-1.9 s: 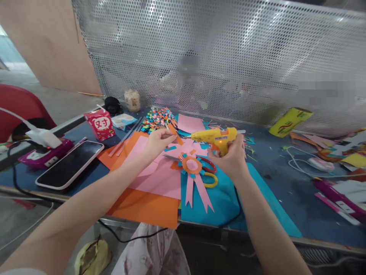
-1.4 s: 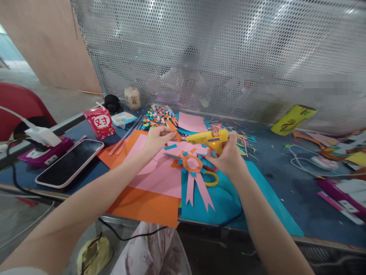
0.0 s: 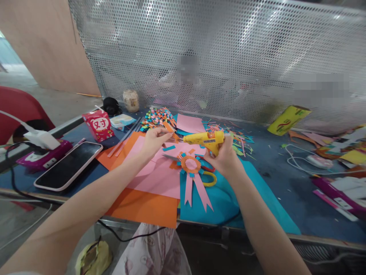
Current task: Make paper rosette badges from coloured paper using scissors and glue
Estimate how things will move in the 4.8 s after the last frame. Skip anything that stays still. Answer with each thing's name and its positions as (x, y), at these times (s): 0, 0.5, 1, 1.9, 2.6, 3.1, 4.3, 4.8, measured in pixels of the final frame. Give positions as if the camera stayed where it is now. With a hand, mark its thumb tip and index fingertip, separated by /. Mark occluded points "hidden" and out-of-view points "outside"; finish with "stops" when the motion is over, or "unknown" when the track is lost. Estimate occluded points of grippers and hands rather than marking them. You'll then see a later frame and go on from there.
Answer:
yellow hot glue gun: (209, 140) (218, 136) (227, 144) (246, 161) stops
paper rosette with pink tails: (191, 163) (191, 163) (191, 163) (190, 164) (186, 153) (193, 155) (199, 147) (198, 149)
orange paper strip: (171, 131) (172, 132) (176, 134) (172, 129) (170, 123) (178, 130) (174, 162) (173, 162)
left hand: (174, 133)/(171, 135) (176, 133)/(172, 135) (181, 138)/(175, 140) (176, 129)/(169, 132) (173, 126)/(169, 127) (182, 135)/(177, 136) (182, 143)/(189, 141) (187, 157)/(192, 142)

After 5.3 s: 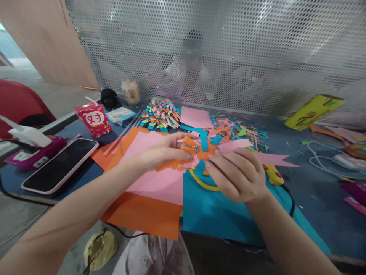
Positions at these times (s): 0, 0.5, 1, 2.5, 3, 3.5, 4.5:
paper rosette with pink tails: (205, 150) (204, 152) (213, 147) (204, 150) (193, 146) (171, 116) (173, 119)
orange paper strip: (173, 164) (173, 164) (209, 109) (200, 126) (193, 176) (170, 132) (171, 137)
scissors with red and yellow handles: (200, 175) (200, 175) (200, 175) (200, 175) (200, 175) (196, 168) (200, 161)
left hand: (192, 159)/(198, 140) (191, 161)/(197, 143) (181, 124)/(187, 129) (181, 119)/(185, 127) (190, 151)/(186, 144) (165, 120)/(165, 110) (167, 125)/(168, 109)
right hand: (209, 166)/(202, 173) (205, 168)/(200, 175) (212, 149)/(221, 141) (207, 155)/(215, 149) (205, 155)/(204, 138) (214, 177)/(204, 167) (196, 167)/(201, 154)

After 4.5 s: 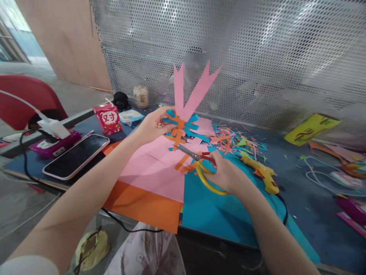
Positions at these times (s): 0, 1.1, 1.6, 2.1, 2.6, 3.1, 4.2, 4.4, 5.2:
yellow hot glue gun: (263, 172) (263, 172) (261, 168) (276, 149) (225, 149) (222, 150) (221, 150) (215, 149) (221, 149)
paper rosette with pink tails: (181, 124) (181, 120) (185, 132) (186, 135) stops
orange paper strip: (178, 139) (182, 137) (189, 149) (191, 152) (189, 156) stops
scissors with red and yellow handles: (202, 163) (206, 166) (204, 171) stops
left hand: (175, 128)/(177, 114) (178, 125)/(173, 115) (185, 137)/(177, 129) (187, 139)/(179, 133) (184, 139)/(180, 137) stops
right hand: (198, 169)/(203, 158) (202, 173)/(208, 167) (249, 167)/(265, 174) (258, 158)/(274, 156) (221, 160)/(234, 156) (221, 161)/(228, 158) (223, 161)/(226, 162) stops

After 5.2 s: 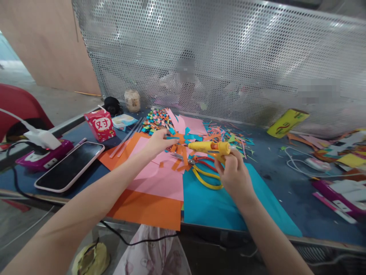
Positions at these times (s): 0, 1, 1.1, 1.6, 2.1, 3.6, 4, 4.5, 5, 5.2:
yellow hot glue gun: (215, 148) (254, 161) stops
paper rosette with pink tails: (181, 138) (177, 135) (178, 135) (184, 137) (190, 143) (191, 143) (194, 157) (197, 157) (194, 159) (193, 160)
orange paper strip: (185, 156) hidden hidden (191, 155) (192, 154) (194, 148) hidden hidden hidden hidden
left hand: (179, 141)/(175, 139) (174, 134)/(174, 134) (175, 135)/(174, 135) (183, 139)/(179, 137) (188, 145)/(182, 141) (191, 145)/(185, 141) (191, 147)/(189, 149) (190, 137)/(190, 137) (190, 139)/(189, 141) (192, 142)/(189, 143)
right hand: (215, 159)/(218, 159) (247, 160)/(261, 160) (239, 157)/(248, 155) (190, 161)/(196, 168) (190, 159)/(201, 172) (198, 153)/(202, 166) (204, 154)/(201, 145) (201, 163)/(200, 160) (197, 165)/(200, 166) (196, 165)/(200, 167)

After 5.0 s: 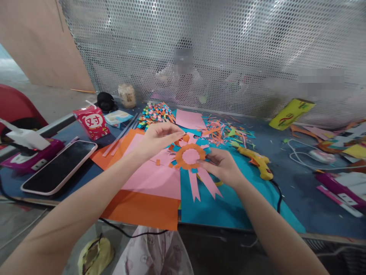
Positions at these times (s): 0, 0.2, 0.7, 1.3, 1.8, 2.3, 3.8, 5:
paper rosette with pink tails: (190, 156) (190, 156) (191, 153) (198, 141) (198, 141) (197, 142) (194, 155) (190, 164)
left hand: (185, 134)/(184, 137) (187, 138)/(184, 138) (184, 129)/(181, 131) (191, 147)/(188, 138) (189, 149)/(187, 139) (189, 147)/(188, 138) (190, 137)/(188, 137) (195, 151)/(194, 134)
right hand: (194, 161)/(197, 162) (193, 162)/(197, 164) (198, 156)/(198, 158) (213, 147)/(203, 143) (214, 147)/(205, 144) (214, 148)/(206, 144) (198, 160)/(201, 162) (197, 166)/(207, 172)

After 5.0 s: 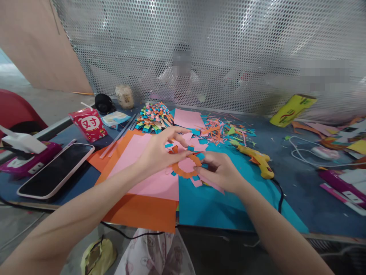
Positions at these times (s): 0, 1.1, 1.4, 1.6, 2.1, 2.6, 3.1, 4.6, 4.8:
paper rosette with pink tails: (187, 164) (186, 162) (186, 162) (186, 161) (202, 141) (221, 125) (207, 137) (196, 152) (196, 151)
left hand: (191, 152)/(190, 133) (191, 148)/(181, 123) (187, 147)/(182, 125) (186, 141)/(178, 120) (190, 182)/(196, 169) (186, 246)/(179, 250) (194, 175)/(198, 169) (186, 143)/(183, 140) (186, 141)/(184, 140)
right hand: (195, 166)/(204, 172) (196, 165)/(203, 171) (196, 165)/(206, 171) (196, 163)/(204, 169) (208, 146)/(211, 151) (226, 131)/(228, 137) (211, 142)/(213, 146) (199, 155)/(205, 160) (199, 153)/(204, 157)

